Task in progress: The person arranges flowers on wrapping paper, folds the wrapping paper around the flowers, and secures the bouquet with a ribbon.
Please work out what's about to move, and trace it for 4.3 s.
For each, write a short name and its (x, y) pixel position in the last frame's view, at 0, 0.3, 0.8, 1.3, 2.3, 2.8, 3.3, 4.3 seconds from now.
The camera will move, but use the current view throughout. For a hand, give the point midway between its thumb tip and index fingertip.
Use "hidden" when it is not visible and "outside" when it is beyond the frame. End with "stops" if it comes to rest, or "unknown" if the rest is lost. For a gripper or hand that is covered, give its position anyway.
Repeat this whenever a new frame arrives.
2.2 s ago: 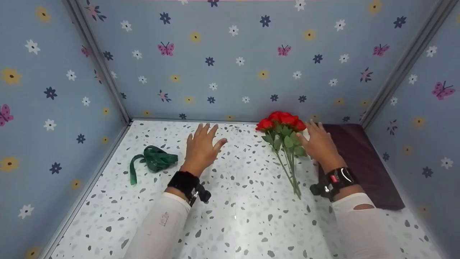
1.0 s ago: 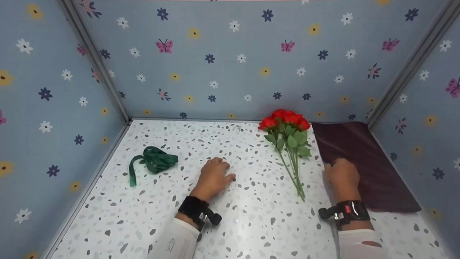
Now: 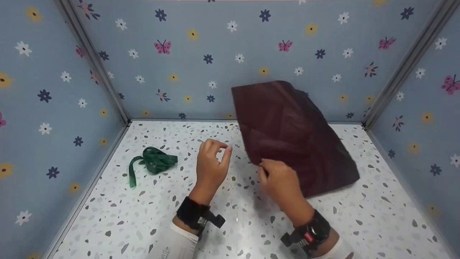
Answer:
dark maroon wrapping paper: (293, 138) (259, 152) (244, 171) (236, 173) (222, 174) (225, 173) (240, 176) (252, 175)
red rose with curved stem: (288, 142) (288, 142) (288, 142) (288, 142) (288, 142) (287, 143) (308, 143) (331, 144)
red rose with long stem: (278, 148) (278, 148) (278, 148) (278, 148) (278, 148) (279, 148) (304, 147) (323, 149)
red rose with leafy stem: (297, 147) (297, 147) (297, 147) (297, 147) (297, 147) (298, 147) (319, 147) (345, 151)
red rose with large bloom: (292, 143) (292, 143) (292, 143) (292, 143) (292, 143) (292, 144) (313, 145) (338, 147)
left hand: (226, 145) (228, 158) (213, 175) (201, 172) (208, 173) (219, 179) (234, 188) (237, 189)
right hand: (254, 163) (229, 191) (224, 197) (261, 184) (283, 170) (292, 174) (314, 176) (332, 178)

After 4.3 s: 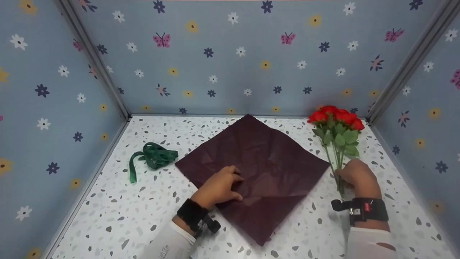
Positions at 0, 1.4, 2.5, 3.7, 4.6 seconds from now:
red rose with curved stem: (334, 140) (346, 125) (252, 136) (242, 143) (241, 142)
right hand: (334, 175) (341, 151) (252, 164) (246, 175) (257, 166)

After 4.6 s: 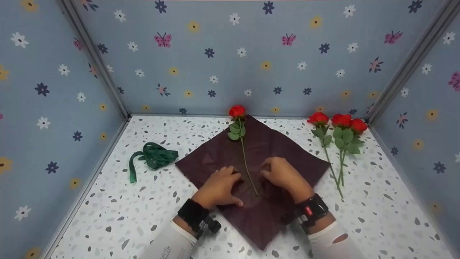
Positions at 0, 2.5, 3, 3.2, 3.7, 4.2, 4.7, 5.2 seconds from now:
red rose with long stem: (326, 148) (328, 145) (333, 137) (329, 124) (275, 129) (254, 142) (250, 144) (249, 145)
right hand: (258, 166) (330, 169) (329, 159) (320, 151) (274, 154) (253, 163) (249, 169) (251, 167)

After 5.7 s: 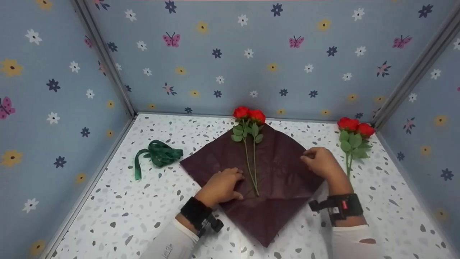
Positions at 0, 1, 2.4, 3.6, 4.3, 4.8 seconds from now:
red rose with leafy stem: (357, 152) (357, 152) (362, 151) (316, 125) (269, 144) (267, 147)
right hand: (297, 153) (350, 178) (351, 174) (303, 152) (261, 167) (258, 173)

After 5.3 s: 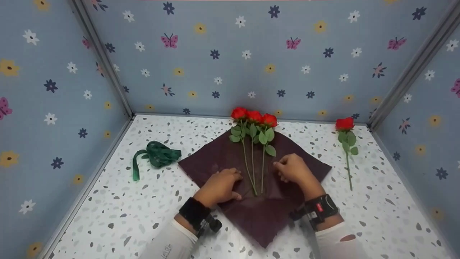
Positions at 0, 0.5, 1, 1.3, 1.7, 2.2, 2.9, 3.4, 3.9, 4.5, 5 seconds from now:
red rose with large bloom: (346, 147) (346, 147) (346, 147) (346, 147) (348, 148) (354, 151) (334, 130) (288, 129) (263, 139) (258, 142) (258, 143)
right hand: (271, 164) (312, 156) (345, 166) (346, 172) (345, 175) (347, 177) (321, 152) (282, 156) (257, 162) (254, 169) (290, 166)

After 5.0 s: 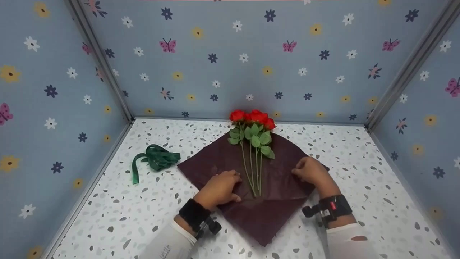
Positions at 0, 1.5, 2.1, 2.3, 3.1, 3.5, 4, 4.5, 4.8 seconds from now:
left hand: (236, 186) (223, 204) (221, 202) (220, 198) (225, 185) (226, 176) (222, 185) (217, 186) (215, 188)
right hand: (289, 168) (294, 170) (295, 170) (294, 169) (283, 184) stops

